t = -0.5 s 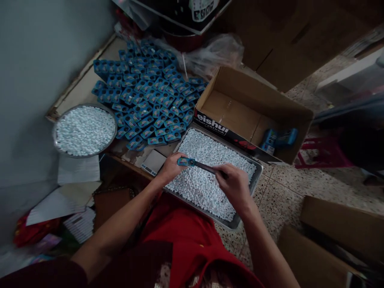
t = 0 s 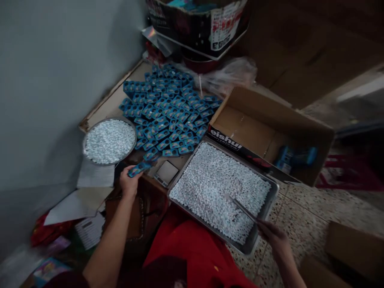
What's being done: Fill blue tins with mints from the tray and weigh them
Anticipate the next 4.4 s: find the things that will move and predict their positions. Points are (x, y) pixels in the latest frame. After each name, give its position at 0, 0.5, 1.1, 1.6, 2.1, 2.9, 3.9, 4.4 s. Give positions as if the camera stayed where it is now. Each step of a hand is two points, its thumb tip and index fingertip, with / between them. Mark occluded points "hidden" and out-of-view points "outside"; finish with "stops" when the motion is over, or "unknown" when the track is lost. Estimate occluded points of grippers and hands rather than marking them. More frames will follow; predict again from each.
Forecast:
narrow metal scoop: (246, 211) (240, 206) (228, 208) (244, 197) (221, 178) hidden (222, 190) (228, 180)
blue mint tin: (305, 157) (305, 157) (288, 151) (214, 156) (202, 158) (214, 166) (202, 163) (209, 170)
right hand: (260, 224)/(259, 221) (246, 213)/(242, 213) (232, 221)/(228, 217) (252, 205)/(248, 202) (231, 185)/(227, 184) unknown

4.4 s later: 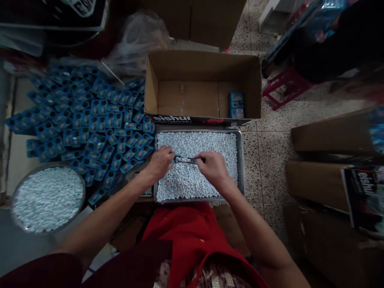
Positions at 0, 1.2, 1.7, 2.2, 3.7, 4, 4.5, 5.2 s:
narrow metal scoop: (190, 160) (191, 162) (189, 160) (197, 155) (228, 166) (227, 172) (234, 167) (202, 149)
blue mint tin: (176, 158) (166, 161) (169, 161) (167, 169) (146, 182) (115, 192) (110, 189) (110, 189)
left hand: (170, 162)/(174, 159) (166, 164)/(167, 158) (169, 162)/(171, 157) (170, 173)/(167, 165) (151, 185)/(144, 178) (120, 193)/(110, 194) (149, 145)/(150, 143) (226, 106)/(240, 99)
right hand: (197, 160)/(191, 161) (201, 162)/(200, 162) (201, 160)/(195, 160) (198, 154)/(197, 156) (238, 169)/(238, 168) (239, 177)/(238, 174) (247, 174)/(244, 173) (203, 149)/(203, 147)

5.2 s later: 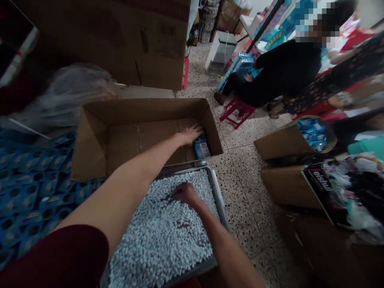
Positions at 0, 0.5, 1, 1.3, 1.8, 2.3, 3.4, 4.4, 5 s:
narrow metal scoop: (173, 197) (166, 218) (169, 225) (152, 224) (195, 223) (183, 226) (181, 217) (142, 238) (196, 215)
blue mint tin: (199, 138) (174, 133) (124, 209) (133, 217) (120, 229) (149, 215) (126, 234) (116, 250) (122, 254)
left hand: (189, 143)/(202, 134) (174, 146)/(177, 128) (141, 222)/(119, 195) (144, 223)/(129, 206) (130, 231)/(115, 226) (154, 220)/(143, 214) (130, 240)/(127, 231) (118, 257)/(117, 241) (119, 266)/(119, 244)
right hand: (174, 196)/(173, 195) (181, 215)/(180, 215) (189, 227)/(188, 221) (160, 222)/(157, 223) (208, 223)/(210, 221) (181, 222)/(183, 220) (198, 219)/(194, 215) (153, 229)/(157, 225) (202, 214)/(203, 213)

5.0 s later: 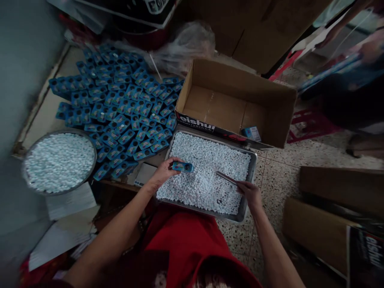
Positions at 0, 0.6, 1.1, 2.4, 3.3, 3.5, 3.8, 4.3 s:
narrow metal scoop: (229, 179) (199, 165) (202, 166) (206, 173) (216, 182) (214, 190) (230, 188) (242, 166)
blue mint tin: (182, 167) (173, 162) (177, 165) (173, 170) hidden hidden hidden hidden
blue mint tin: (251, 134) (251, 134) (251, 134) (251, 134) (251, 134) (251, 134) (257, 113) hidden
left hand: (179, 172)/(180, 162) (174, 167)/(174, 159) (178, 169)/(177, 161) (171, 175)/(170, 168) (245, 126)/(250, 126) (250, 133)/(261, 132) (250, 125)/(262, 108) unknown
right hand: (236, 181)/(235, 181) (209, 165)/(208, 164) (216, 169)/(211, 167) (219, 178)/(216, 174) (228, 191)/(222, 192) (226, 199)/(218, 200) (241, 201)/(233, 200) (249, 177)/(246, 175)

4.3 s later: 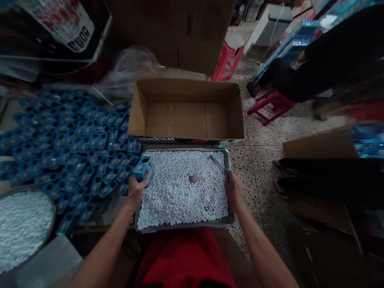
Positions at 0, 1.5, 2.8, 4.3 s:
narrow metal scoop: (218, 166) (182, 184) (195, 183) (195, 184)
blue mint tin: hidden (167, 169) (180, 170) (181, 170)
right hand: (227, 175)/(224, 173) (192, 196)/(190, 196) (198, 197)/(196, 190) (197, 187)/(196, 184)

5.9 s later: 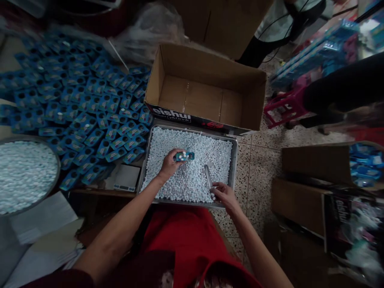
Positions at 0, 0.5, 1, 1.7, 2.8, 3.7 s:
narrow metal scoop: (209, 181) (208, 174) (199, 170) (183, 163) (203, 161) (203, 161)
blue mint tin: (184, 156) (171, 154) (164, 158) (166, 160) (130, 204) (140, 219)
left hand: (183, 160)/(181, 152) (173, 159)/(170, 151) (166, 163)/(162, 155) (164, 163)/(166, 156) (133, 209)/(128, 199) (140, 223)/(137, 216)
right hand: (209, 188)/(210, 187) (216, 183)/(213, 180) (206, 172)/(201, 171) (194, 166)/(193, 168) (188, 178)/(187, 167) (175, 187)/(169, 173)

